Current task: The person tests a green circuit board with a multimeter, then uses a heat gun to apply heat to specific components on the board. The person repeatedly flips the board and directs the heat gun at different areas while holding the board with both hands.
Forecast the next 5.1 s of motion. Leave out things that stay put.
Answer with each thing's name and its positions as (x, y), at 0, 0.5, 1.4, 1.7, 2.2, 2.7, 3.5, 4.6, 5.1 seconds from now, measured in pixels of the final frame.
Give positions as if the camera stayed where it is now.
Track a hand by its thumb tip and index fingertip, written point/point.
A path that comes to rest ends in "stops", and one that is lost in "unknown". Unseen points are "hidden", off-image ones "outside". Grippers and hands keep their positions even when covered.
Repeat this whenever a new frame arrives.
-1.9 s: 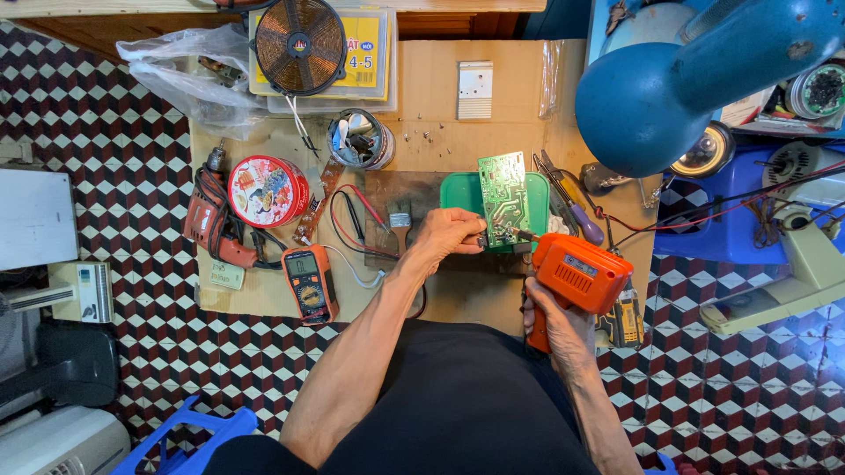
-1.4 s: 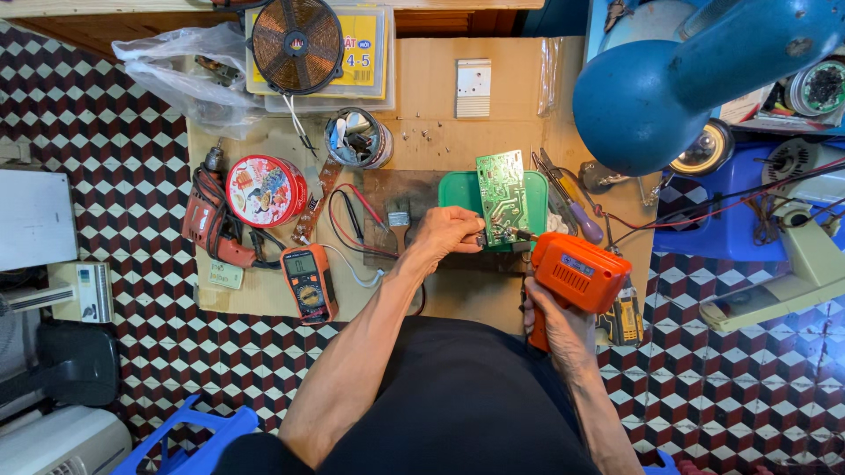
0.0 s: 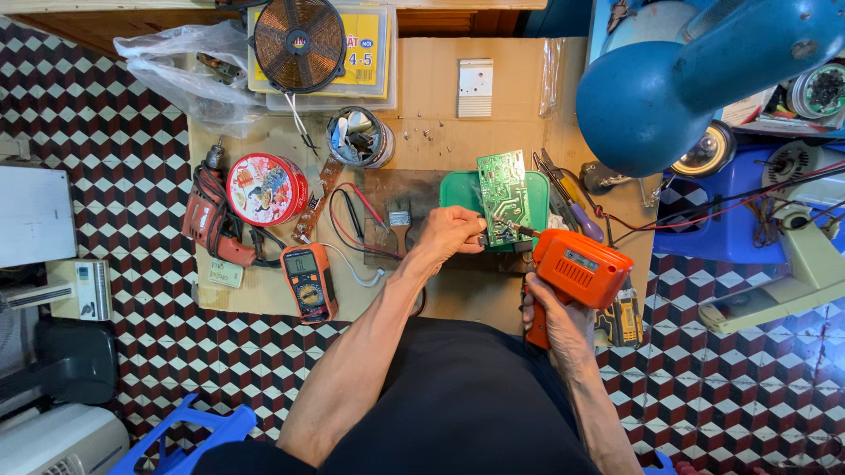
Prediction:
green and brown circuit board: (504, 198) (503, 199) (504, 196) (500, 193) (484, 194) (442, 192) (555, 191) (571, 212) (588, 214)
orange soldering heat gun: (580, 270) (579, 270) (580, 271) (583, 266) (601, 277) (521, 214) (527, 189) stops
left hand: (483, 222)/(480, 222) (482, 222)/(481, 223) (480, 220)/(477, 220) (482, 220)/(477, 220) (472, 219)/(468, 218) (422, 210)/(413, 213) (526, 214)/(512, 219) (536, 201)/(545, 202) (547, 197)/(550, 199)
right hand: (530, 281)/(531, 279) (531, 281)/(531, 279) (533, 282)/(532, 282) (534, 278)/(533, 278) (549, 281)/(563, 259) (534, 242)/(555, 198) (532, 245)/(543, 209) (564, 249)/(550, 215) (574, 244)/(560, 217)

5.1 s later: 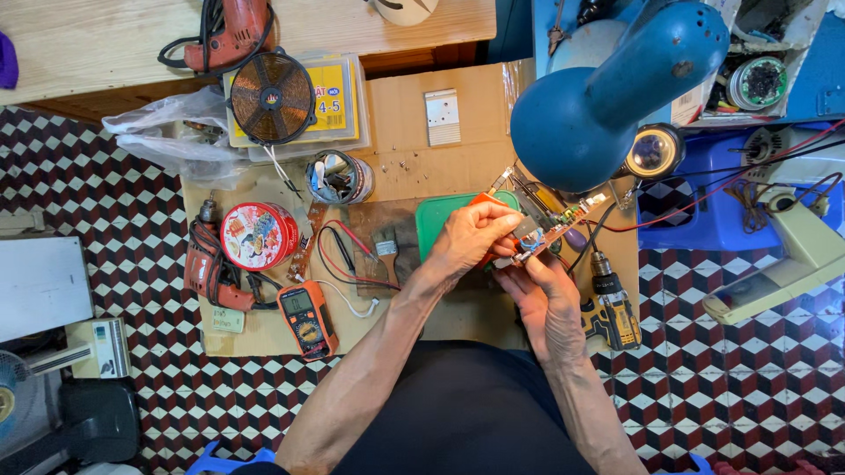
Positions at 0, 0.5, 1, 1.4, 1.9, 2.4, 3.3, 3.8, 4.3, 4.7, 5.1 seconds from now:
green and brown circuit board: (552, 230) (556, 231) (563, 238) (560, 245) (563, 249) (543, 237) (532, 235) (527, 240) stops
left hand: (512, 218)/(518, 219) (518, 215)/(520, 219) (522, 225)/(526, 228) (521, 242)/(524, 242) (522, 248)/(526, 251) (515, 271)/(510, 258) (493, 254)/(502, 250) stops
right hand: (538, 262)/(526, 236) (539, 260)/(530, 234) (540, 273)/(533, 234) (536, 283)/(531, 243) (536, 287)/(525, 249) (517, 286)/(535, 246) (532, 288)/(548, 257) (541, 287)/(547, 260) stops

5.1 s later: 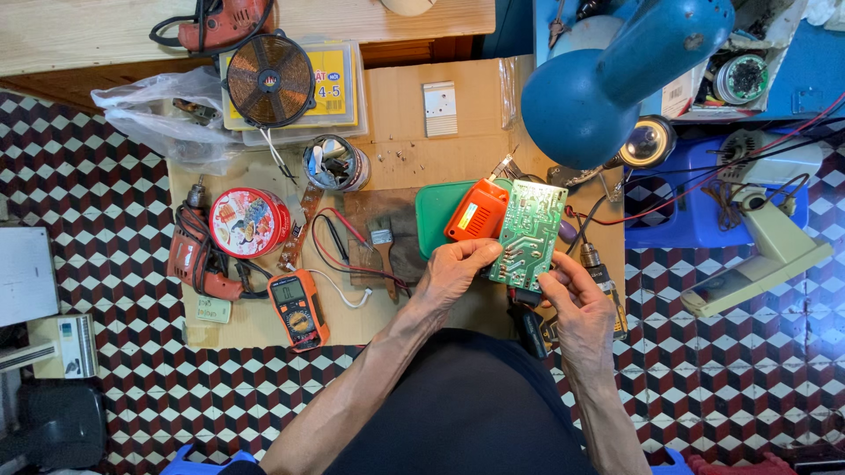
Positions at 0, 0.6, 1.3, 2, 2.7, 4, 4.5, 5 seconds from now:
green and brown circuit board: (528, 235) (531, 234) (572, 238) (579, 246) (578, 245) (576, 251) (562, 244) (540, 251)
left hand: (495, 246)/(503, 249) (492, 240)/(492, 242) (494, 231)/(494, 220) (514, 248)/(516, 241) (515, 246)/(515, 239) (513, 251)/(516, 243) (503, 240)/(499, 239) (484, 253)/(482, 251)
right hand: (544, 281)/(546, 257) (552, 268)/(547, 255) (590, 260)/(591, 243) (587, 265)/(588, 241) (586, 266)/(582, 246) (584, 271)/(584, 246) (579, 267)/(572, 258) (567, 268)/(560, 256)

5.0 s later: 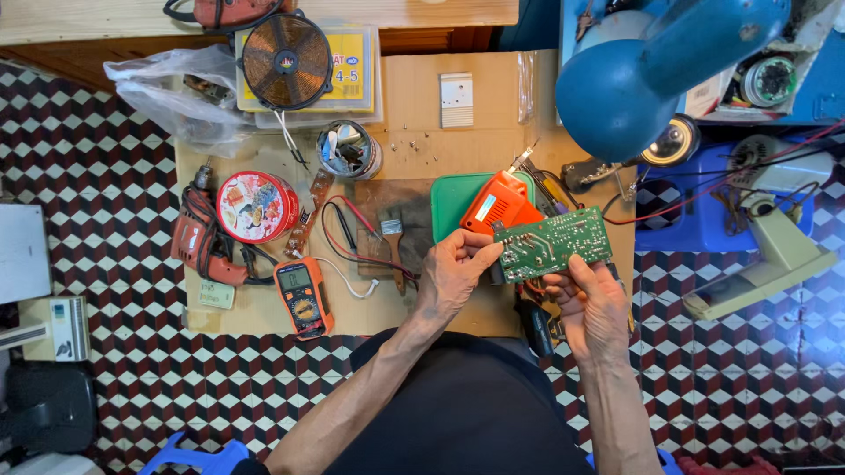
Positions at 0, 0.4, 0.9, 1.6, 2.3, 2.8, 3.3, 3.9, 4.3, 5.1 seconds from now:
green and brown circuit board: (552, 245) (539, 268) (534, 279) (535, 282) (531, 275) (536, 264) (544, 270) (534, 301) (531, 296) (510, 253)
left hand: (495, 247)/(492, 246) (483, 259)/(482, 255) (479, 266)/(477, 261) (481, 283)/(477, 274) (478, 288)/(472, 280) (477, 286)/(468, 277) (487, 285)/(477, 274) (453, 306)/(461, 299) (454, 301)/(463, 296) (460, 282)/(452, 279)
right hand: (579, 263)/(571, 252) (557, 287)/(551, 280) (546, 302)/(542, 289) (538, 302)/(541, 293) (536, 300)/(548, 273) (545, 287)/(546, 276) (553, 293)/(551, 296) (578, 321)/(545, 276) (555, 298)/(539, 264) (522, 273)/(516, 273)

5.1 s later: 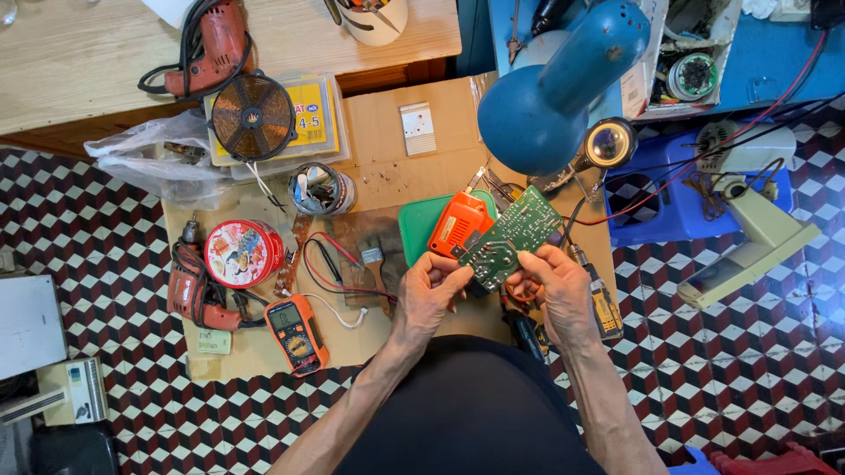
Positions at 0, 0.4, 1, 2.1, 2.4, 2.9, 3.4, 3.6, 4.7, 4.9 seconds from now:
left hand: (466, 271)/(458, 270) (463, 267)/(455, 266) (464, 267)/(456, 266) (462, 266)/(455, 265) (459, 262)/(459, 256) (483, 270)/(477, 250) (481, 270)/(475, 248) (481, 272)/(475, 249) (476, 276)/(473, 252) (475, 275)/(472, 252)

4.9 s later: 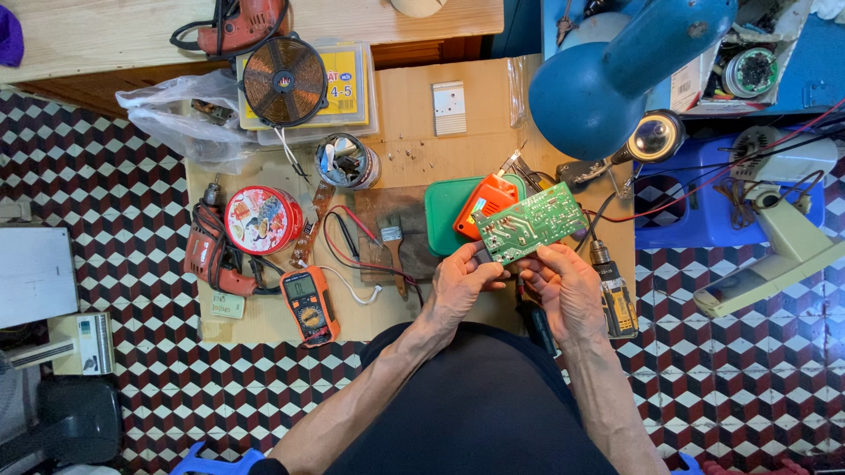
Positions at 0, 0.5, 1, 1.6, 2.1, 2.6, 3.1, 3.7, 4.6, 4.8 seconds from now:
green and brown circuit board: (531, 223) (530, 224) (530, 224) (557, 248) (556, 252) (554, 251) stops
left hand: (498, 264)/(495, 240) (497, 266)/(495, 242) (497, 267)/(495, 244) (489, 270)/(498, 247) (490, 278)/(500, 261) (490, 278)/(494, 257) (496, 279)/(502, 256) stops
right hand: (548, 250)/(540, 250) (547, 251)/(542, 252) (547, 252)/(540, 250) (585, 240)/(549, 226) (579, 243)/(553, 228) (577, 242)/(560, 220) (569, 243)/(553, 228) stops

